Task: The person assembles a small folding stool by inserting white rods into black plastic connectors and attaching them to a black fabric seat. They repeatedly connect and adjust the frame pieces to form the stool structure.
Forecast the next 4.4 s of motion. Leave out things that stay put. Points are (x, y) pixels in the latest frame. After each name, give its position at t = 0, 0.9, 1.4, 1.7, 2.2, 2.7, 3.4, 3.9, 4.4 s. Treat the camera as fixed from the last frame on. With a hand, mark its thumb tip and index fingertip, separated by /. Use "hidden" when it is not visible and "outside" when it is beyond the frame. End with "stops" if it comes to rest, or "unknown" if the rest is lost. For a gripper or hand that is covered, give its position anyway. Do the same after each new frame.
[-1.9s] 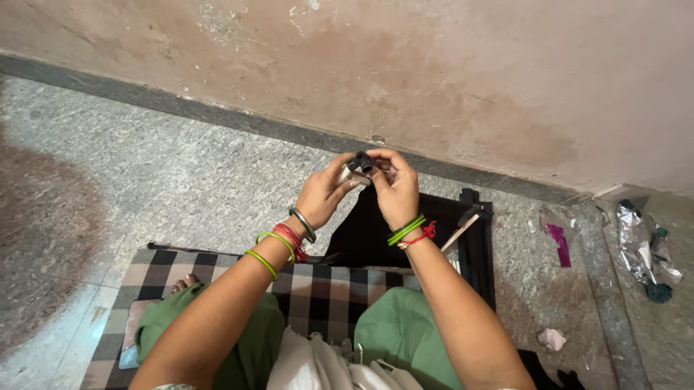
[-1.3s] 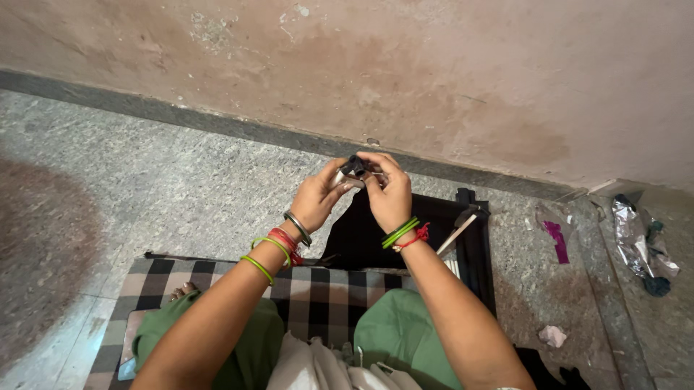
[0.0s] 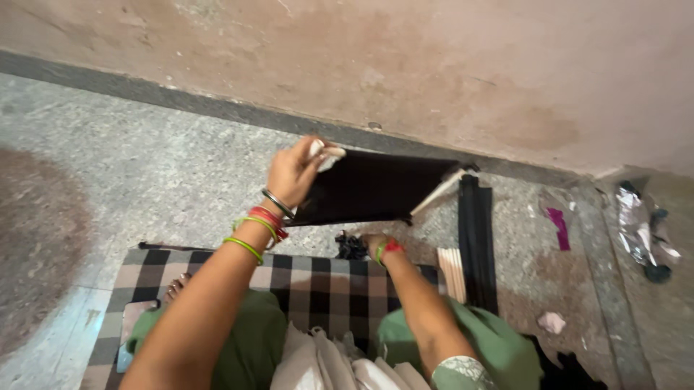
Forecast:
black fabric panel with white rod frame: (363, 190) (393, 193) (398, 193) (388, 212) (406, 206) (411, 204) (406, 207) stops
black plastic connector: hidden hidden (351, 230) (375, 164) (375, 153) (366, 156) (361, 159) (382, 163) (372, 165)
left hand: (325, 153)/(324, 143) (337, 183)/(341, 172) (341, 173)/(337, 166) (358, 182)/(354, 172) (365, 177)/(360, 170) (361, 179)/(357, 171) (363, 181)/(363, 168) (365, 183)/(363, 175) (367, 186)/(354, 181)
right hand: (369, 243)/(362, 240) (339, 231)/(341, 218) (355, 244)/(346, 234) (379, 173)/(382, 161) (378, 166)/(384, 154) (372, 170)/(373, 160) (368, 168)/(367, 156) (383, 169)/(384, 149) (378, 170)/(380, 164)

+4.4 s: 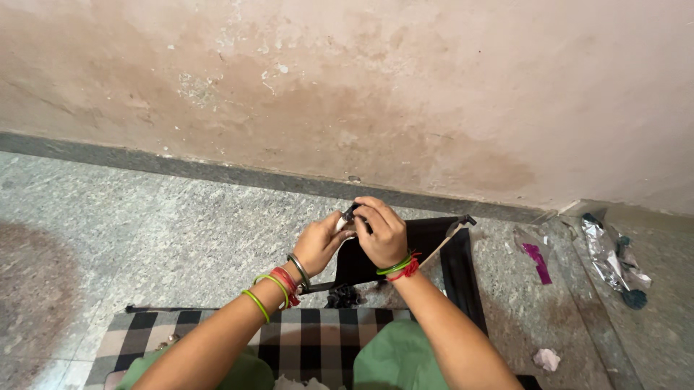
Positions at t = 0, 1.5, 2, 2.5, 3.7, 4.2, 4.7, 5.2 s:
black plastic connector: (352, 212) (344, 214) (342, 211) (335, 220) (339, 219) (341, 223) (361, 212) (364, 215)
left hand: (351, 231)/(339, 227) (347, 228)/(341, 210) (341, 227)/(342, 209) (329, 229)/(331, 223) (336, 228)/(338, 225) (331, 234)/(341, 227) (297, 238)/(292, 227) (300, 235)/(296, 224)
right hand: (358, 216)/(359, 211) (350, 221)/(345, 199) (347, 231)/(348, 222) (356, 228)/(346, 199) (337, 236)/(341, 203) (333, 243)/(343, 215) (351, 230)/(361, 205) (353, 232)/(364, 208)

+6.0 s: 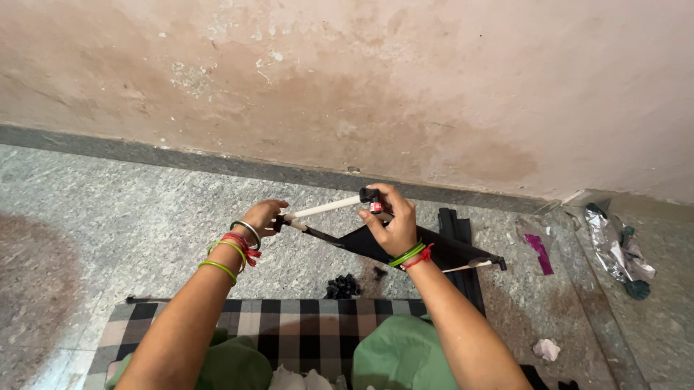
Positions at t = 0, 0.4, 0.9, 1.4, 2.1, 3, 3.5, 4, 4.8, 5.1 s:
black plastic connector: (370, 197) (368, 194) (353, 199) (347, 200) (355, 192) (350, 192) stops
left hand: (277, 224)/(288, 205) (289, 211)/(289, 203) (340, 213)/(342, 195) (340, 205)/(344, 198) (335, 202)/(341, 193) (337, 205)/(346, 192) (333, 204)/(340, 190) (330, 198)/(338, 193) (330, 202)/(340, 191) (331, 204)/(340, 196)
right hand: (360, 209)/(368, 189) (358, 206)/(368, 184) (342, 212)/(352, 189) (335, 216)/(348, 190) (354, 200)/(356, 175) (356, 197)/(353, 173) (349, 202)/(345, 175) (348, 203)/(348, 178) (353, 198)/(352, 182) (352, 199)/(348, 184)

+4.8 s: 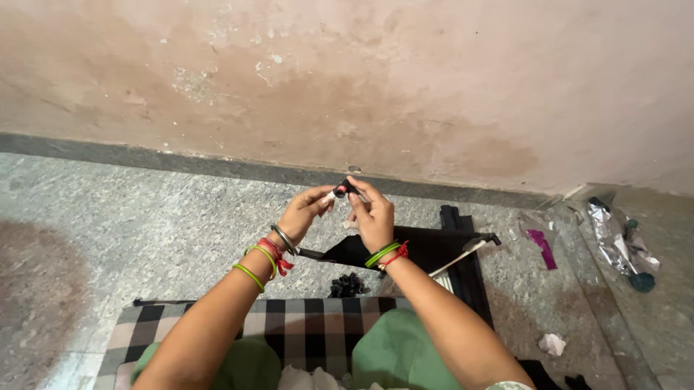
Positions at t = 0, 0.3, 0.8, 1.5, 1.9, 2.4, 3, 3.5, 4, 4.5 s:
black fabric panel with white rod frame: (395, 249) (402, 249) (399, 249) (384, 239) (387, 241) (385, 243) (390, 253) (398, 255) (374, 231) (404, 253)
black plastic connector: (344, 188) (345, 192) (342, 188) (329, 179) (339, 195) (333, 192) (335, 191) (327, 192) (313, 201) (294, 232)
left hand: (329, 200)/(338, 190) (330, 202)/(339, 194) (324, 195)/(333, 189) (311, 186)/(323, 186) (326, 200)/(332, 198) (323, 201)/(331, 197) (330, 200)/(333, 198) (315, 195)/(328, 190) (290, 197)/(313, 193) (298, 192)/(308, 230)
right hand: (351, 196)/(350, 179) (350, 196)/(347, 181) (349, 202)/(351, 174) (344, 205)/(346, 181) (348, 201)/(348, 191) (344, 205)/(347, 194) (347, 199)/(349, 186) (345, 200)/(341, 184) (346, 207)/(341, 193) (334, 235)/(330, 225)

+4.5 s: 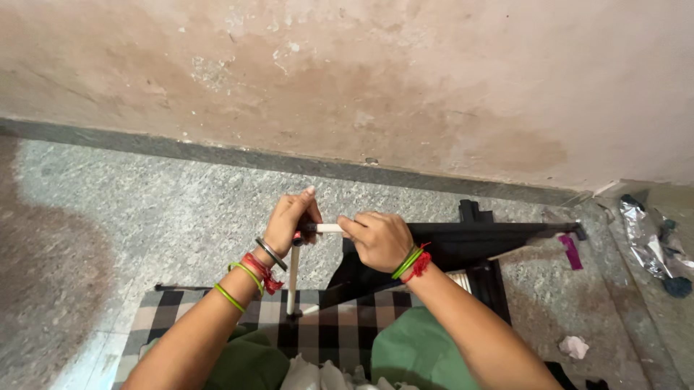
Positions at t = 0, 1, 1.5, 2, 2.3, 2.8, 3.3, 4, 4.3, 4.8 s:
black fabric panel with white rod frame: (418, 253) (397, 228) (385, 219) (374, 206) (372, 207) (379, 191) (354, 194) (373, 195) (367, 189) (366, 178)
black plastic connector: (304, 230) (294, 188) (213, 171) (176, 164) (169, 164) (189, 121) (189, 105) (198, 115) (186, 98) (179, 89)
left hand: (308, 188)/(318, 227) (278, 174)/(284, 208) (194, 155)/(211, 199) (160, 159)/(186, 188) (150, 161)/(179, 189) (184, 158)/(215, 166) (189, 165)/(200, 177) (201, 168)/(208, 187) (194, 162)/(195, 177) (164, 152)/(203, 157)
right hand: (344, 233)/(340, 223) (392, 197)/(397, 171) (554, 197)/(560, 190) (545, 176)/(526, 185) (541, 174)/(522, 187) (553, 172)/(532, 189) (504, 185)/(495, 177) (526, 174)/(517, 164) (517, 181)/(509, 170) (532, 182)/(504, 181)

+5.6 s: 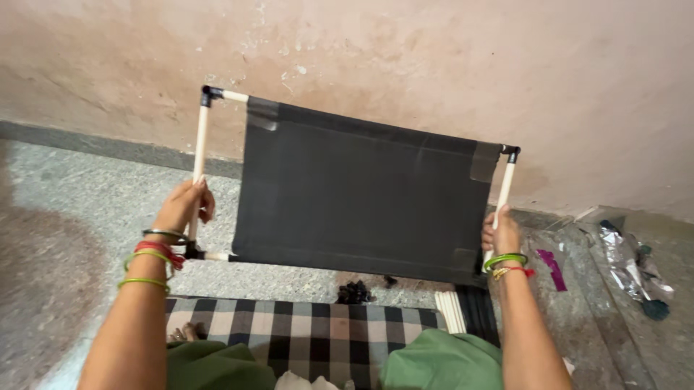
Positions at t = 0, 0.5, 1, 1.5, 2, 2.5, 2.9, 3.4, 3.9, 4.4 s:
black fabric panel with white rod frame: (364, 193) (383, 198) (373, 200) (359, 204) (363, 212) (377, 212) (375, 201) (355, 219) (354, 219) (347, 221)
black plastic connector: (192, 250) (200, 259) (202, 263) (189, 266) (199, 266) (219, 269) (220, 258) (213, 256) (241, 229) (231, 227)
left hand: (202, 181)/(208, 198) (210, 179)/(211, 204) (177, 177)/(232, 199) (178, 176)/(220, 202) (188, 178)/(226, 203) (202, 179)/(244, 202) (227, 192)/(236, 181) (220, 192)/(226, 188) (224, 199)/(228, 198) (223, 188)/(220, 186)
right hand: (508, 207)/(492, 223) (527, 211)/(513, 230) (513, 210)/(495, 217) (522, 206)/(483, 213) (499, 210)/(480, 218) (505, 209)/(484, 221) (500, 208)/(494, 213) (481, 209)/(481, 211) (479, 211)/(479, 209) (476, 211)/(486, 212)

